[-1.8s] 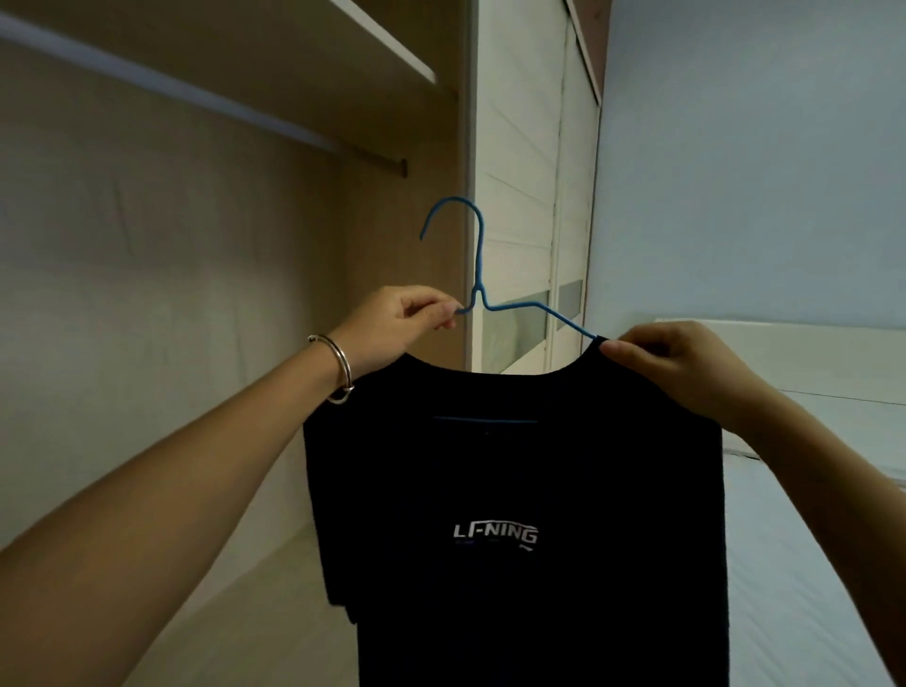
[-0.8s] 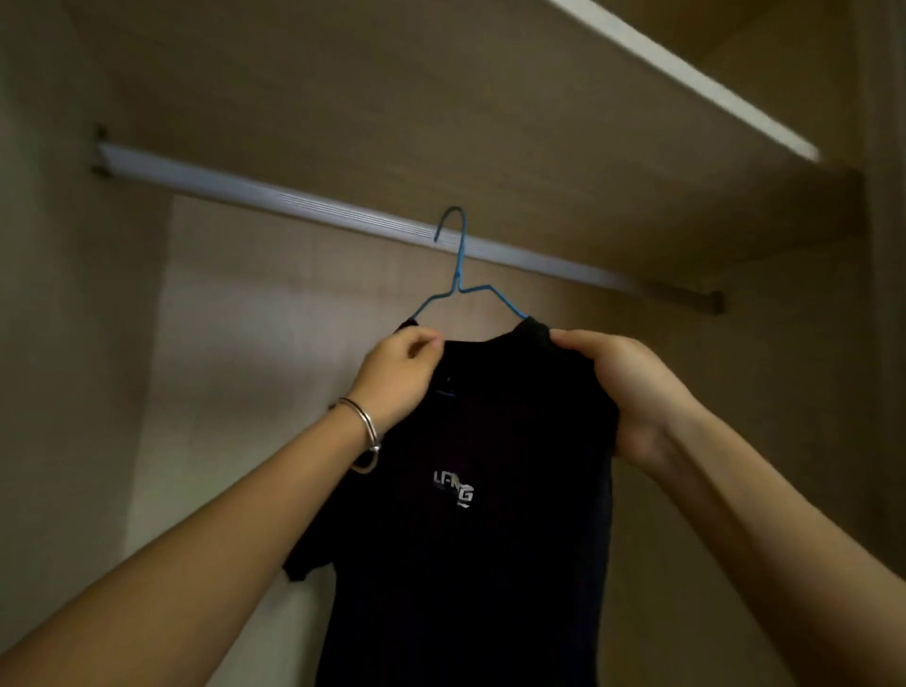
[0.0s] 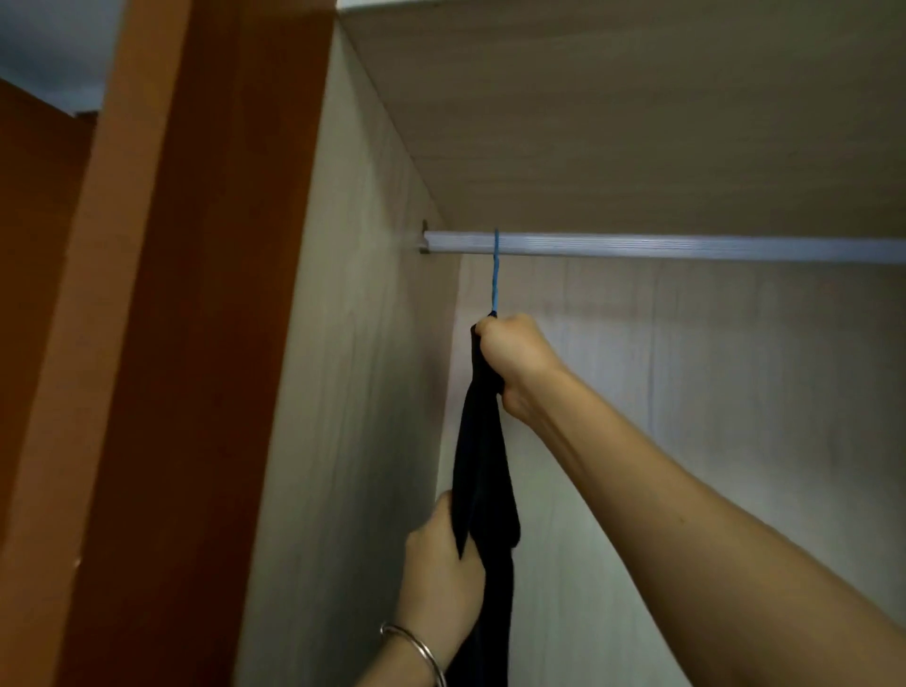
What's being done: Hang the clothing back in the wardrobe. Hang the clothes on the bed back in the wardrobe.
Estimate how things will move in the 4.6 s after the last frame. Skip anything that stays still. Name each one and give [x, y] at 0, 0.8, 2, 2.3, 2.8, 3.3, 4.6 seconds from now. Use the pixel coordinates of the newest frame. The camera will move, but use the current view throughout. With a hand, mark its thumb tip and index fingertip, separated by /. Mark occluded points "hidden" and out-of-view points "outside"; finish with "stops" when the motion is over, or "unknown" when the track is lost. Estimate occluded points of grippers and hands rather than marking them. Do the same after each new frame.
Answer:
black Li-Ning T-shirt on blue hanger: [487, 524] [412, 571] outside outside hidden hidden hidden
left hand: [464, 514]/[479, 475] outside unknown
right hand: [484, 331]/[471, 336] [421, 366]/[428, 373] unknown

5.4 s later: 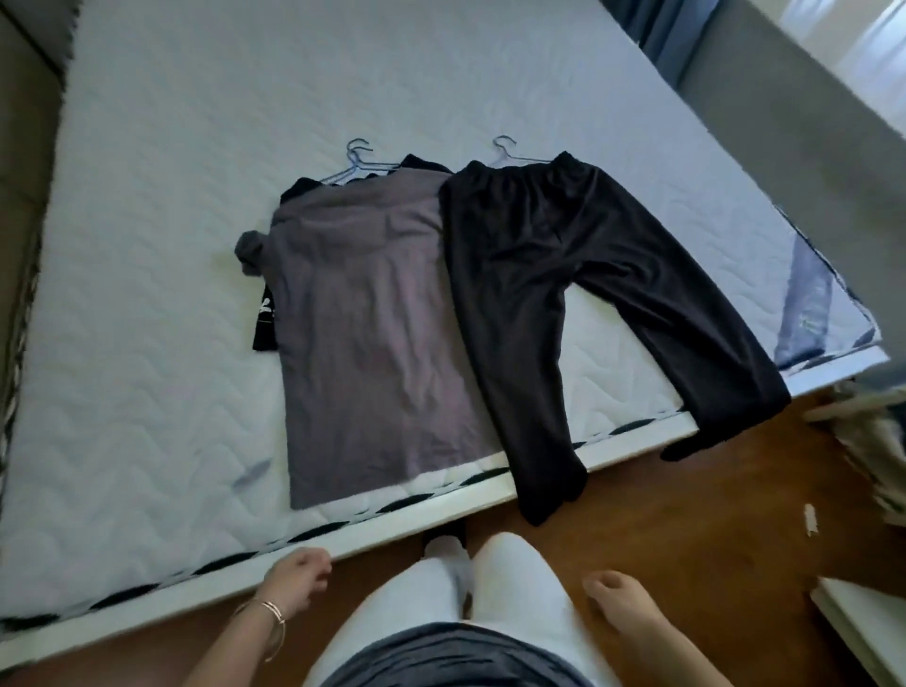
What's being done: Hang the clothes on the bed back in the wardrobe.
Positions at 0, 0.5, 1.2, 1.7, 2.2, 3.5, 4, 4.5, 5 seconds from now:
gray cat-print T-shirt on blue hanger: [379, 333] [379, 333] [379, 333] [365, 261] [353, 236] [35, 520] outside hidden hidden
left hand: [323, 557]/[332, 559] [322, 372]/[327, 372] [370, 283]/[354, 271] [371, 287]/[354, 270] [339, 235]/[336, 239] unknown
right hand: [586, 585]/[579, 589] [485, 386]/[484, 392] [386, 189]/[384, 186] [360, 161]/[363, 159] [349, 113]/[349, 119] unknown

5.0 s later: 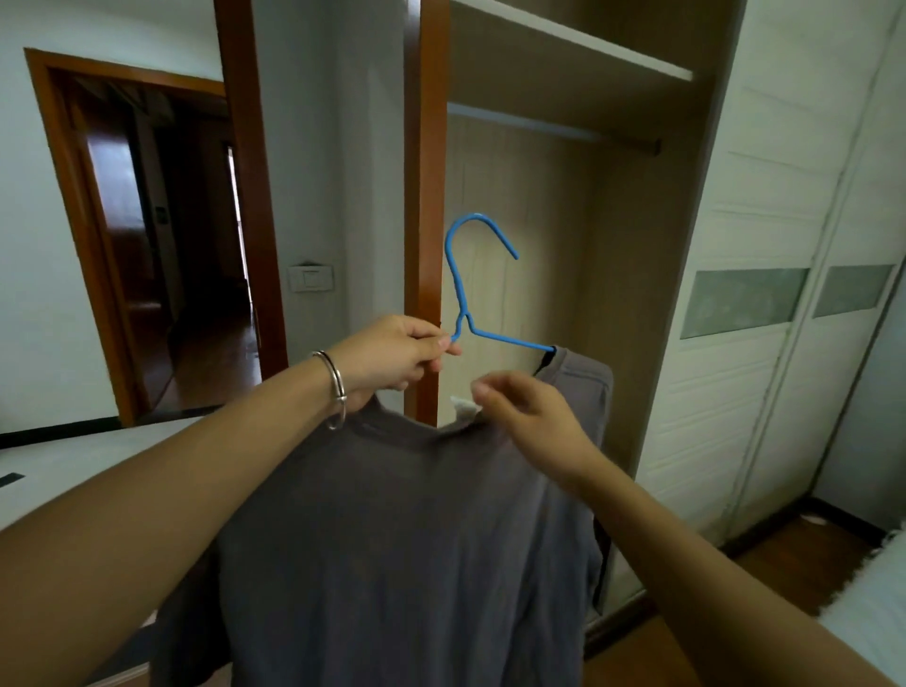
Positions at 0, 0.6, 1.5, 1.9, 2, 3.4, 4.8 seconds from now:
gray cat-print T-shirt on blue hanger: [403, 588] [509, 511] [601, 415] [592, 370] [590, 367] [517, 296] [423, 298]
left hand: [450, 333]/[467, 349] [506, 325]/[518, 317] [623, 282]/[628, 293] [628, 252]/[635, 254] [620, 251]/[623, 256] [511, 199]/[504, 192] [454, 279]/[443, 270]
right hand: [471, 384]/[463, 386] [559, 317]/[552, 331] [657, 268]/[661, 284] [635, 241]/[638, 253] [650, 244]/[662, 253] [549, 199]/[548, 211] [447, 175]/[457, 183]

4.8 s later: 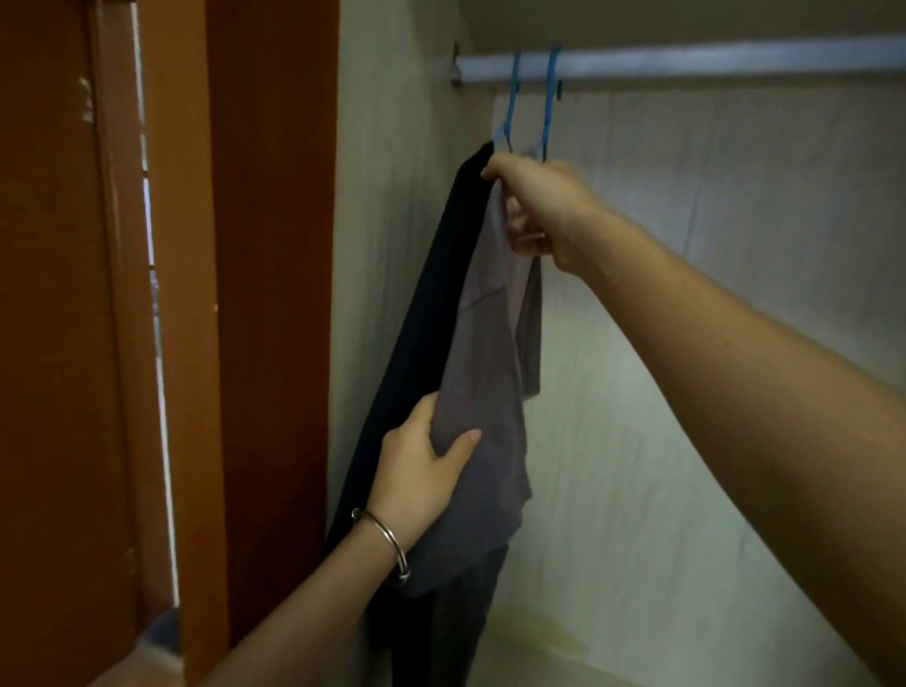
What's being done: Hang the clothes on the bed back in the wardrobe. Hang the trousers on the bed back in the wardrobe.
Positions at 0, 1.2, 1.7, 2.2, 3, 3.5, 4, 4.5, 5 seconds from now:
gray cat-print T-shirt on blue hanger: [481, 425] [494, 506] stops
right hand: [483, 173]/[499, 187] outside unknown

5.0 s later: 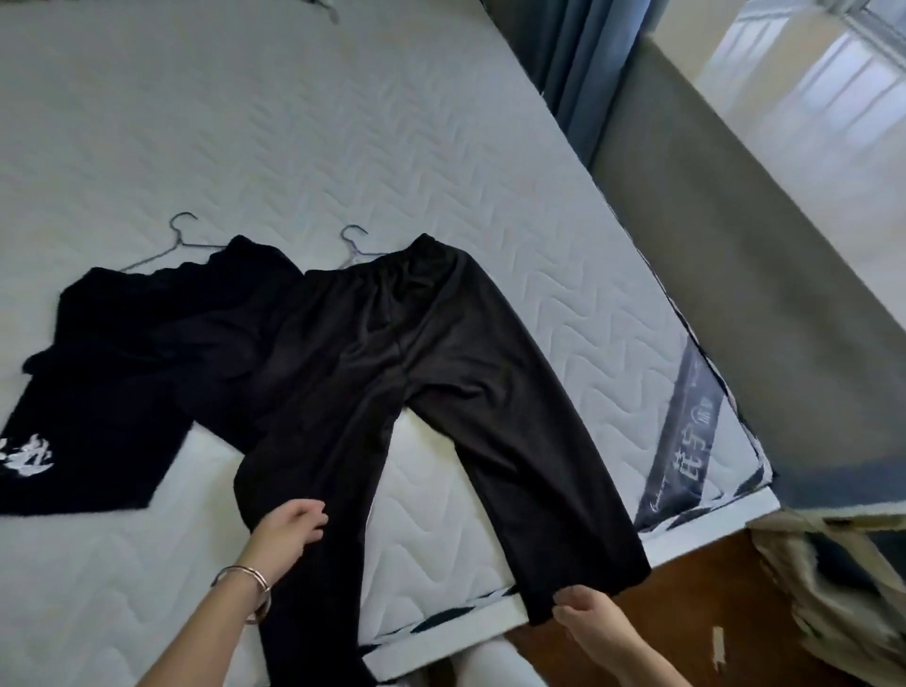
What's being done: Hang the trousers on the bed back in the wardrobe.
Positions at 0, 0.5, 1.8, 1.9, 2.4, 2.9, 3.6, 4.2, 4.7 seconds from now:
black drawstring trousers on purple hanger: [396, 368] [396, 368] [367, 334] [365, 335] [206, 430] hidden hidden hidden hidden
left hand: [320, 510]/[329, 505] [367, 352]/[345, 333] [265, 269]/[246, 247] [218, 218]/[188, 199] unknown
right hand: [553, 614]/[548, 607] [441, 326]/[436, 322] [333, 190]/[335, 200] [300, 161]/[301, 171] unknown

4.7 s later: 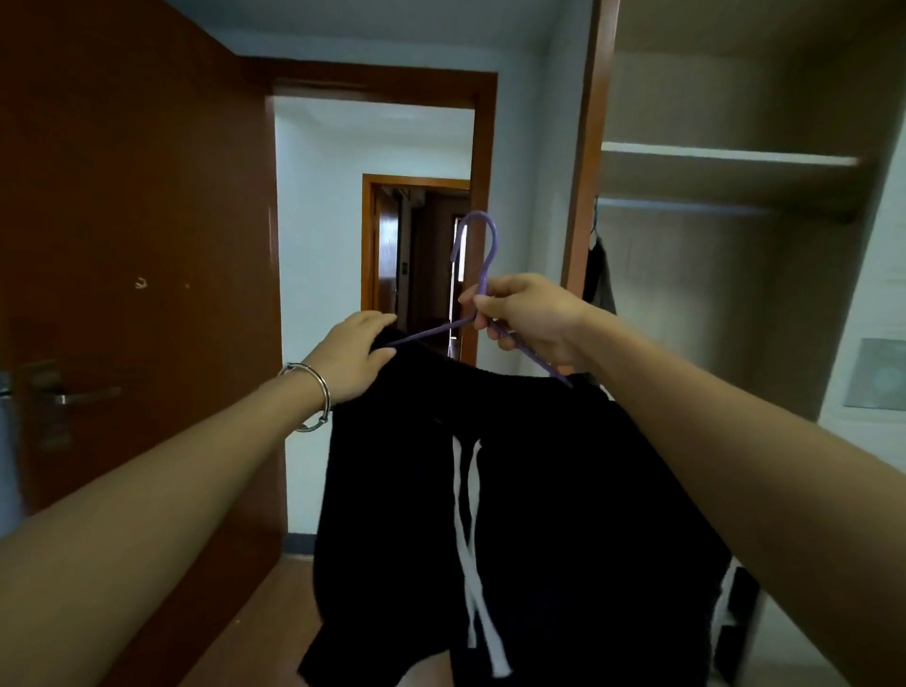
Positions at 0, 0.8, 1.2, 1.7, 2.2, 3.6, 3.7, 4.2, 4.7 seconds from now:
black drawstring trousers on purple hanger: [495, 552] [486, 435] [576, 408] [651, 402] [685, 396] [779, 367] [780, 374] [783, 367] [765, 364]
left hand: [395, 343]/[397, 313] [513, 296]/[516, 314] [618, 289]/[624, 286] [707, 293]/[714, 300] [741, 264]/[752, 271] [821, 255]/[824, 263] [801, 262]/[811, 262] [777, 263]/[775, 279] [775, 279]/[768, 289]
right hand: [481, 298]/[458, 306] [540, 281]/[535, 294] [619, 272]/[614, 283] [739, 322]/[753, 332] [768, 307]/[795, 314] [857, 270]/[868, 282] [857, 273]/[869, 284] [852, 277]/[854, 286] [839, 267]/[847, 274]

